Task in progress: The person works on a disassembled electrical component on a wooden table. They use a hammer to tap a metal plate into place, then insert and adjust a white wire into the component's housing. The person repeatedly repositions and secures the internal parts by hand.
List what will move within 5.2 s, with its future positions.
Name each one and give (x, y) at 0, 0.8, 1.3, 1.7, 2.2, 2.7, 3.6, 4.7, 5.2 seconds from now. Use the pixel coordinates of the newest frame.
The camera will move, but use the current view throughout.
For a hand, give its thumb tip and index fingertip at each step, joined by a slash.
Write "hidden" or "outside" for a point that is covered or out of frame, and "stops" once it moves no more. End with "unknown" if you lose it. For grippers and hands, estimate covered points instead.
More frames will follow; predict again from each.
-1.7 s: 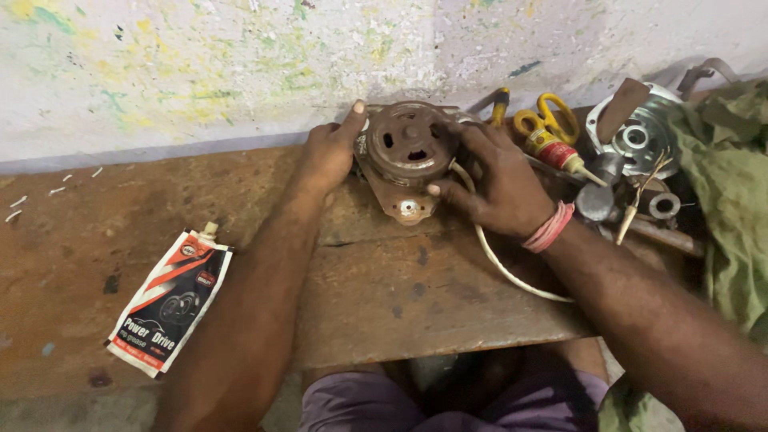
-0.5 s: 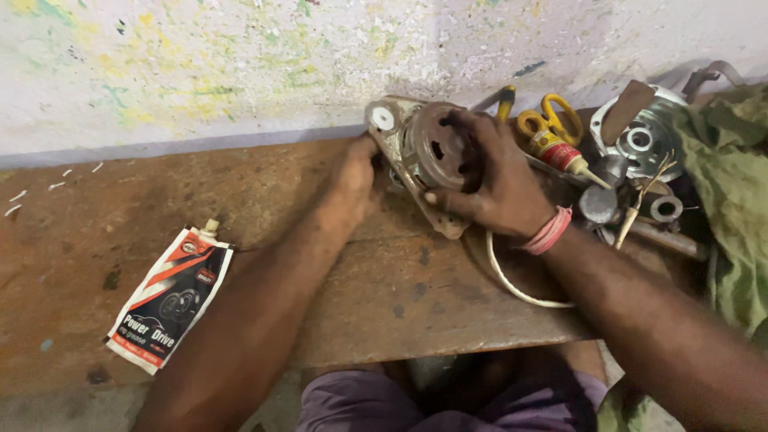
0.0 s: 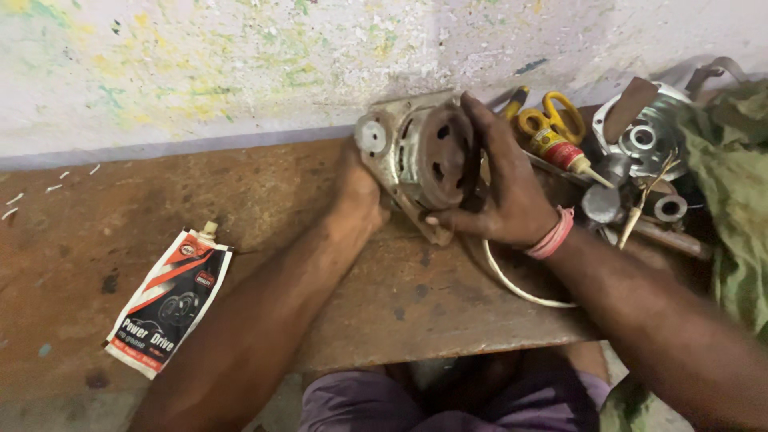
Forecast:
metal motor end cover with triangular flange: (420, 158) (470, 152) (469, 150) (428, 162) (424, 160) (418, 163) (411, 160) (420, 159) (424, 162)
motor stator with copper windings: hidden (406, 162) (411, 164) (397, 178) hidden hidden hidden hidden hidden
left hand: (383, 119)/(412, 121) (388, 128)/(394, 107) (396, 133)/(403, 113) (394, 130)/(397, 118) (387, 125)/(400, 114) (376, 129)/(399, 133) (418, 161)/(379, 82) (433, 197)/(409, 114) (434, 206)/(425, 114)
right hand: (436, 221)/(468, 99) (466, 214)/(493, 87) (465, 214)/(487, 92) (426, 217)/(456, 100) (424, 210)/(452, 95) (411, 207)/(450, 107) (456, 193)/(462, 172) (466, 192)/(471, 179) (460, 191)/(468, 181)

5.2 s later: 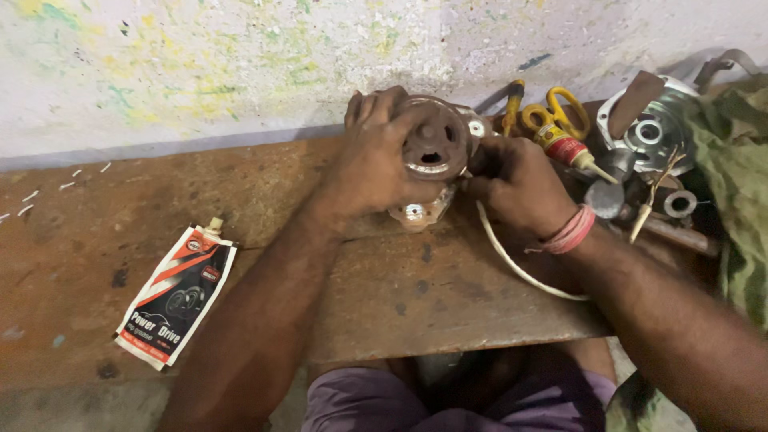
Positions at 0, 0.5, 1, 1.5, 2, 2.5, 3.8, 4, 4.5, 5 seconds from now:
metal motor end cover with triangular flange: (430, 156) (428, 150) (419, 153) (420, 148) (420, 153) (441, 156) (448, 160) (447, 160) (420, 158) (417, 168)
white electrical cable: (516, 269) (511, 275) (511, 275) (509, 277) (506, 282) (523, 287) (522, 286) (520, 295) (500, 292) (493, 295)
left hand: (440, 200)/(431, 109) (441, 197)/(437, 105) (357, 97)/(347, 118) (378, 106)/(356, 98) (427, 156)/(376, 88) (443, 199)/(421, 104) (460, 220)/(450, 121) (455, 214)/(456, 105) (376, 116)/(368, 136) (383, 118)/(384, 140)
right hand: (466, 185)/(474, 176) (457, 178)/(471, 113) (440, 205)/(436, 103) (427, 189)/(436, 109) (423, 197)/(437, 117) (491, 177)/(497, 160) (467, 207)/(469, 201) (483, 166)/(489, 132) (432, 200)/(444, 124) (427, 211)/(436, 140)

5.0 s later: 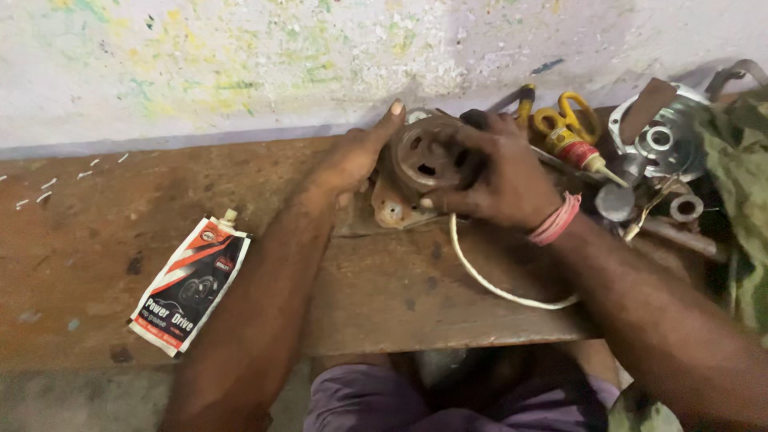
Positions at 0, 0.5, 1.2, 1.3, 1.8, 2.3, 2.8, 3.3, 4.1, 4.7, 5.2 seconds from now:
metal motor end cover with triangular flange: (422, 164) (420, 167) (429, 160) (430, 163) (443, 168) (447, 159) (451, 155) (438, 159) (443, 153) (453, 150) (473, 156)
motor stator with copper windings: hidden hidden hidden hidden hidden (410, 172) (402, 157) (395, 158) (408, 160) (419, 151) (428, 139)
white electrical cable: (494, 289) (490, 288) (504, 292) (509, 295) (518, 299) (504, 282) (498, 273) (487, 273) (478, 257) (470, 262) (480, 280)
left hand: (390, 116)/(389, 138) (412, 139)/(416, 149) (381, 107)/(387, 122) (368, 100)/(390, 122) (388, 134)/(417, 135) (404, 115)/(405, 120) (370, 98)/(382, 105) (373, 89)/(391, 108) (412, 115)/(400, 101) (420, 137)/(414, 98) (461, 149)/(399, 74)
right hand: (431, 206)/(441, 137) (430, 208)/(448, 132) (447, 210)/(450, 119) (456, 214)/(455, 118) (459, 224)/(451, 109) (454, 222)/(456, 98) (454, 220)/(462, 95) (440, 228)/(447, 103) (435, 226)/(455, 86) (456, 190)/(451, 95) (505, 135)/(445, 122)

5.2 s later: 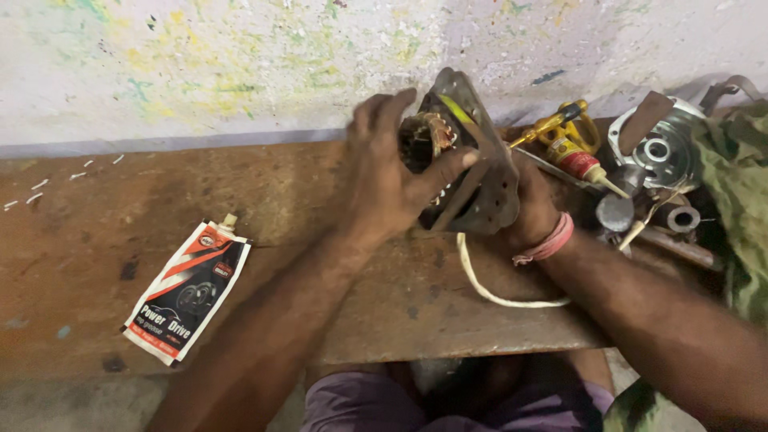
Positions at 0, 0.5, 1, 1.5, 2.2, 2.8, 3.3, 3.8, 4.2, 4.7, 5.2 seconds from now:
metal motor end cover with triangular flange: (482, 168) (495, 161) (507, 159) (516, 159) (491, 178) (488, 208) (468, 212) (449, 223) (454, 217) (447, 223) (446, 226)
motor stator with copper windings: (438, 150) (445, 151) (451, 154) (459, 158) (446, 161) (455, 167) (463, 172) (436, 170) (435, 166) (434, 167) (439, 176)
white electrical cable: (494, 299) (522, 289) (543, 284) (557, 283) (536, 285) (549, 312) (565, 288) (565, 288) (572, 281) (574, 284) (563, 286)
left hand: (471, 160)/(411, 83) (485, 170)/(441, 117) (492, 187)/(423, 103) (481, 215)/(438, 86) (481, 191)/(446, 126) (500, 189)/(426, 118) (482, 210)/(465, 131) (446, 218)/(451, 135) (458, 205)/(478, 128) (468, 218)/(488, 155) (437, 292)/(455, 174)
right hand: (515, 148)/(453, 131) (521, 118)/(454, 122) (487, 125)/(449, 91) (451, 157)/(446, 92) (485, 141)/(457, 133) (504, 169)/(491, 150) (497, 145)/(491, 135) (479, 145)/(472, 126) (488, 221)/(481, 205) (496, 225)/(474, 211) (480, 222)/(473, 222)

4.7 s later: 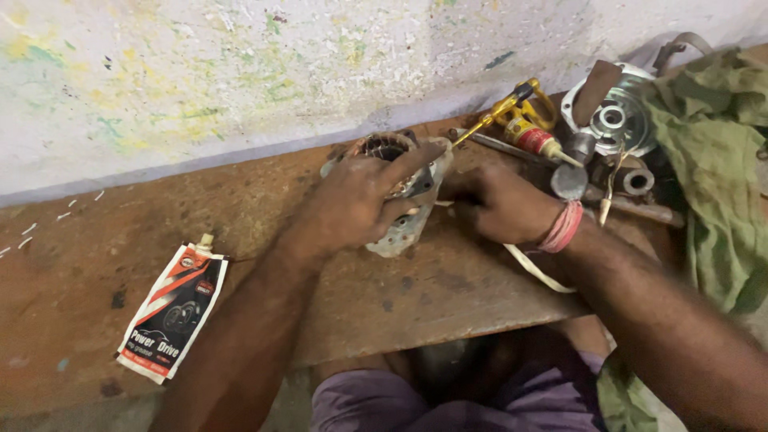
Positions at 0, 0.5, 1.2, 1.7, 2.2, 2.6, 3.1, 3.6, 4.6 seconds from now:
metal motor end cover with triangular flange: (408, 216) (403, 220) (411, 212) (387, 224) (382, 219) (375, 201) (383, 211) stops
motor stator with copper windings: (386, 164) (391, 173) (382, 173) (381, 179) (392, 182) (400, 181) (399, 176) (407, 169) (408, 172)
white electrical cable: (523, 260) (522, 264) (517, 276) (500, 269) (489, 274) (483, 278) (487, 277) (489, 270) (491, 278)
left hand: (427, 209)/(437, 146) (404, 284)/(404, 169) (400, 269)/(418, 183) (333, 162)/(325, 153) (340, 157)/(354, 141) (351, 125)/(385, 112) (370, 142)/(383, 122) (359, 148)/(366, 125) (365, 153)/(371, 133)
right hand: (461, 213)/(439, 201) (448, 211)/(442, 212) (456, 226)/(452, 224) (427, 208)/(425, 136) (413, 233)/(384, 122) (402, 237)/(395, 124) (404, 224)/(396, 123) (418, 220)/(407, 123) (423, 224)/(397, 129)

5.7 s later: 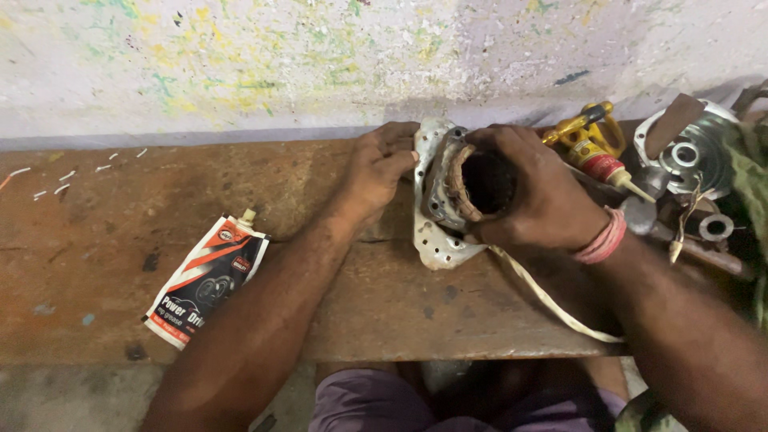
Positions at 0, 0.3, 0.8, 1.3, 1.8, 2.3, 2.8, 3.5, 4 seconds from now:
metal motor end cover with triangular flange: (437, 216) (432, 213) (450, 192) (447, 192) (426, 199) (417, 196) (416, 194) (423, 193) (433, 191)
motor stator with copper windings: (473, 181) (472, 183) (493, 163) (499, 151) (484, 153) (464, 173) (473, 182) (483, 179) (493, 166)
white electrical cable: (542, 298) (542, 299) (546, 290) (551, 288) (541, 287) (539, 307) (527, 306) (530, 306) (538, 308)
left hand: (417, 157)/(428, 130) (418, 155)/(426, 134) (413, 134)/(443, 127) (409, 148)/(469, 145) (396, 129)/(472, 114) (405, 118)/(478, 116) (418, 120)/(482, 127) (425, 122)/(482, 133) (428, 121)/(476, 136)
right hand: (475, 235)/(472, 138) (462, 225)/(478, 140) (478, 194)/(495, 116) (491, 195)/(511, 95) (468, 213)/(497, 101) (463, 230)/(478, 118) (471, 238)/(485, 134) (485, 232)/(487, 134) (496, 225)/(499, 121)

